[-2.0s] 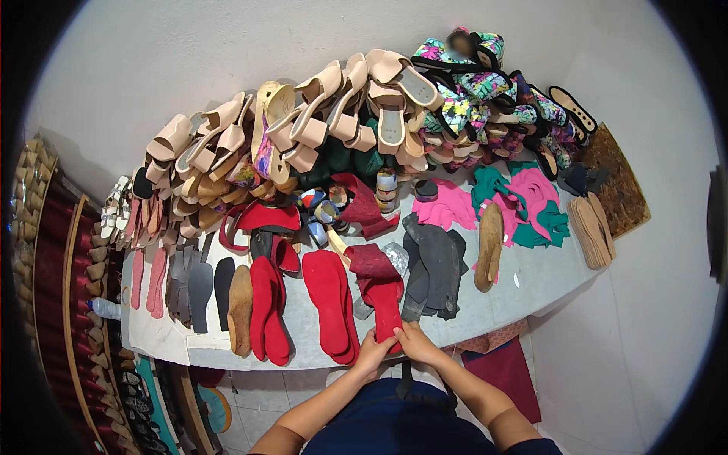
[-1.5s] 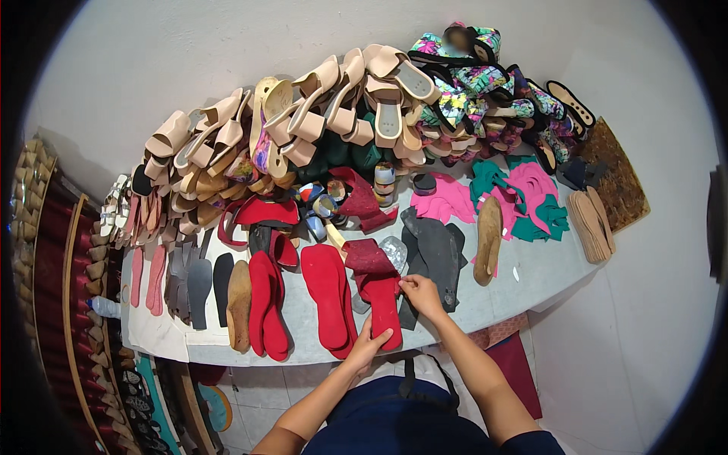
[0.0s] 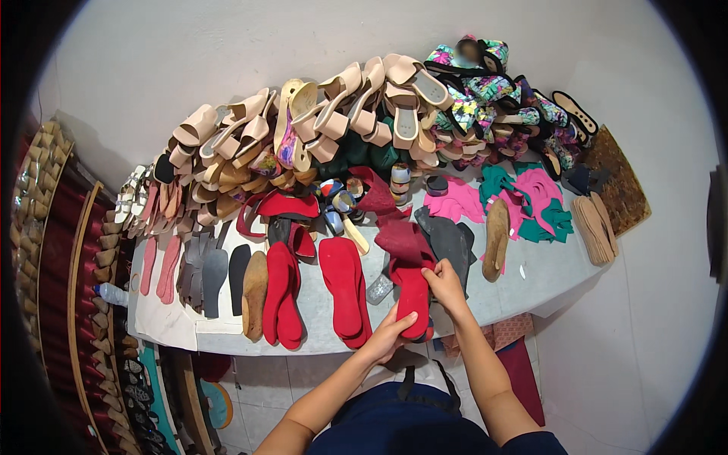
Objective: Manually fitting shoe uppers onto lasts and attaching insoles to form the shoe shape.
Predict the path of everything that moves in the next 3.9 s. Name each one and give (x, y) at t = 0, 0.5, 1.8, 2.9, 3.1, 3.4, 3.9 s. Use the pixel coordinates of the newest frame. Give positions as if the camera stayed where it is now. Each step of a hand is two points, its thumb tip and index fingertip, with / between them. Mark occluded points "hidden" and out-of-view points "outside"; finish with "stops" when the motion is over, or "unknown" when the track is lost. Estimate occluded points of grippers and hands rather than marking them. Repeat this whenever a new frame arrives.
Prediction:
red slide sandal with maroon strap: (411, 279) (413, 297) (368, 251) (220, 384) (193, 415) (163, 433) (113, 417)
left hand: (416, 312)/(416, 298) (411, 332)/(412, 311) (353, 296)/(373, 280) (263, 410)/(249, 395) (231, 435)/(219, 422) (193, 449)/(192, 442) (126, 427)/(130, 427)
right hand: (424, 268)/(436, 274) (426, 283)/(437, 286) (377, 241)/(374, 236) (217, 373)/(209, 371) (185, 405)/(177, 401) (154, 426)/(150, 423) (106, 407)/(104, 408)

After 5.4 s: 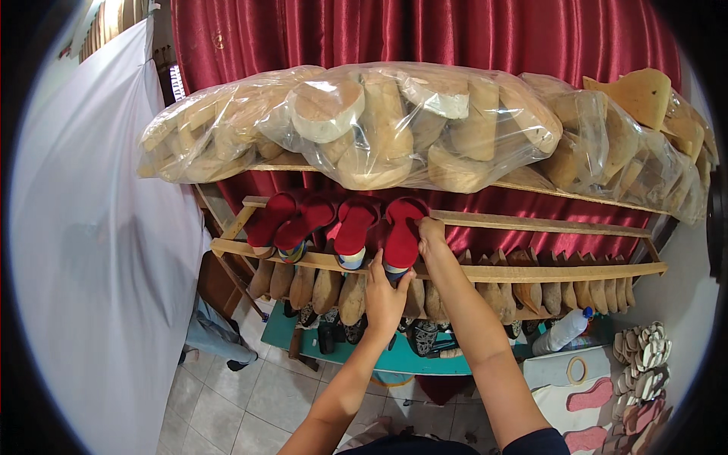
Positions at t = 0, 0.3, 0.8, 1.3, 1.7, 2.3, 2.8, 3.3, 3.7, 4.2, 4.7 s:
left hand: (413, 272)/(381, 249) (413, 272)/(387, 254) (404, 270)/(381, 250) (399, 270)/(378, 251) (397, 271)/(380, 251) (390, 277)/(384, 255) (455, 340)/(460, 327) outside unknown
right hand: (415, 218)/(413, 213) (415, 221)/(413, 217) (412, 220)/(410, 216) (408, 220)/(409, 221) (414, 220)/(411, 220) (417, 240)/(417, 232) (461, 337)/(461, 327) outside unknown

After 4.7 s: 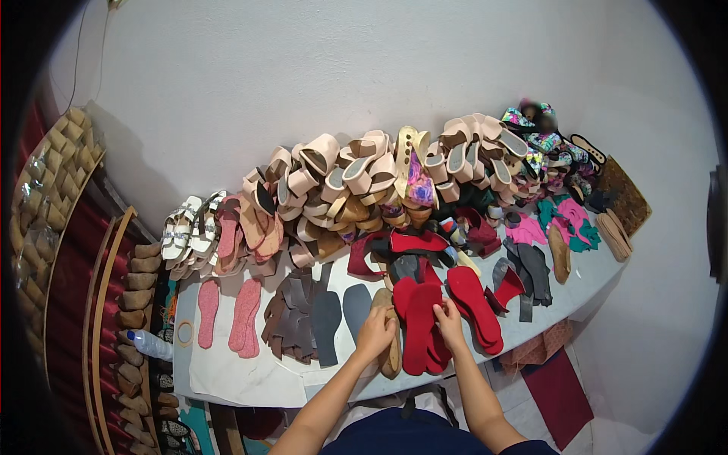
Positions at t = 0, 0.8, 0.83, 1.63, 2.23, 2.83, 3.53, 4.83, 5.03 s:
red insole: (419, 326) (352, 316) (349, 317) (343, 322) hidden hidden hidden hidden hidden
wooden shoe last: (388, 330) (388, 330) (388, 330) (371, 321) (357, 324) (353, 333) (356, 336) (368, 348) (367, 348)
maroon shoe upper: (364, 256) (364, 256) (364, 256) (364, 256) (364, 256) (361, 258) (335, 252) (361, 309) (359, 294)
left hand: (392, 319)/(390, 307) (326, 312)/(371, 317) (320, 312)/(365, 317) (325, 314)/(357, 311) (332, 321)/(358, 317) (326, 323)/(362, 325) (332, 325)/(362, 326) (345, 325)/(376, 328) (343, 326)/(375, 331)
right hand: (435, 306)/(436, 300) (386, 308)/(390, 286) (384, 315)/(390, 293) (376, 338)/(381, 303) (358, 340)/(363, 307) (369, 253)/(374, 249) (351, 264)/(347, 251) (356, 292)/(360, 294) (361, 274)/(358, 247)

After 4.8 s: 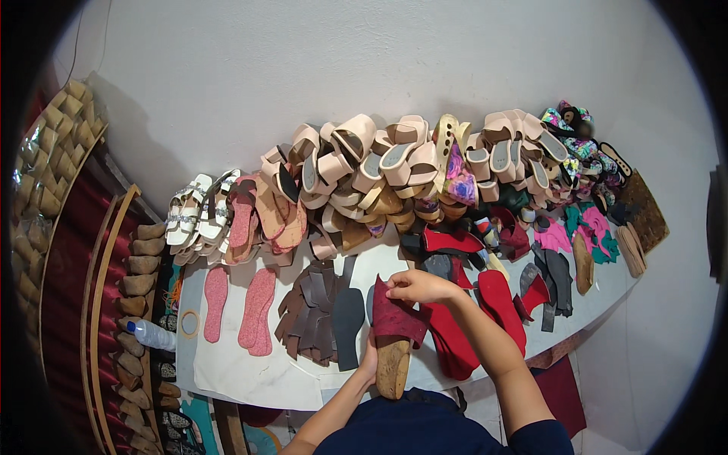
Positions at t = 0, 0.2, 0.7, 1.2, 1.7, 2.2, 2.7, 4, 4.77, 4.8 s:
wooden shoe last: (392, 350) (391, 350) (391, 344) (385, 344) (384, 343) (386, 343) (394, 346) (394, 347) (414, 354) (414, 354)
maroon shoe upper: (397, 316) (398, 302) (390, 265) (374, 299) (385, 312) (388, 315) (394, 317) (391, 320) (409, 326) (409, 326)
left hand: (371, 327)/(403, 331) (368, 327)/(401, 332) (369, 328)/(398, 329) (362, 329)/(397, 334) (351, 334)/(391, 336) (349, 337)/(388, 337) (363, 334)/(398, 333) (361, 335)/(408, 343) (384, 356)/(382, 365) (381, 361)/(378, 363)
right hand: (390, 295)/(393, 297) (400, 278)/(396, 246) (413, 275)/(409, 257) (402, 325)/(403, 298) (422, 331)/(419, 323) (424, 341)/(427, 337) (423, 299)/(415, 293) (424, 303)/(408, 304) (430, 314)/(417, 307) (430, 314)/(417, 307)

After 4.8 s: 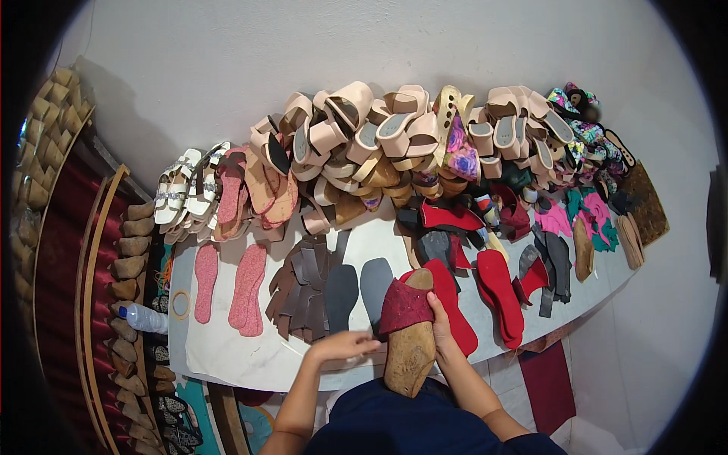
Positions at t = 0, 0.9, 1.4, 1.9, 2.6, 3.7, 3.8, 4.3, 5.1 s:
maroon shoe upper: (406, 307) (391, 318) (397, 322) (398, 316) (395, 316) (396, 310) (397, 310) (397, 308) (402, 303)
left hand: (376, 342)/(373, 344) (362, 304)/(366, 306) (368, 309)/(371, 310) (367, 298)/(377, 298) (359, 299)/(376, 301) (381, 300)/(378, 302) (381, 304)/(378, 302) (376, 339)/(374, 311) (397, 342)/(385, 319)
right hand: (428, 295)/(414, 286) (413, 307)/(404, 287) (423, 308)/(411, 284) (423, 304)/(412, 282) (416, 306)/(404, 285) (410, 297)/(400, 284) (412, 297)/(402, 284) (417, 295)/(406, 282) (421, 293)/(412, 283)

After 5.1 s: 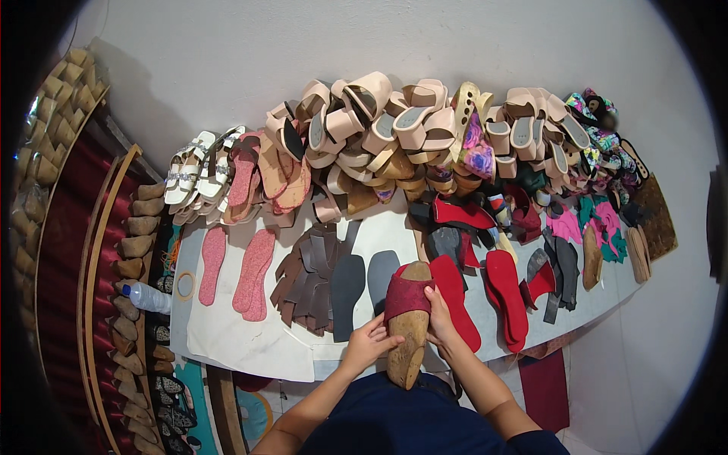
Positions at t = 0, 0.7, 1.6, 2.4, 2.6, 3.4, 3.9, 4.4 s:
wooden shoe last: (408, 326) (410, 327) (389, 327) stops
maroon shoe upper: (407, 297) (409, 299) (387, 301) (381, 299) (382, 300) (394, 302) (392, 300) (387, 298)
left hand: (399, 337)/(389, 312) (408, 333)/(397, 310) (393, 272)/(393, 271) (381, 270)/(380, 272) (383, 271)/(382, 273) (399, 272)/(398, 271) (398, 271)/(397, 271) (385, 270)/(389, 269)
right hand: (427, 289)/(418, 277) (429, 289)/(421, 277) (404, 287)/(395, 283) (405, 314)/(395, 311) (406, 316)/(397, 311) (408, 243)/(378, 239) (405, 247)/(370, 250) (400, 284)/(368, 305)

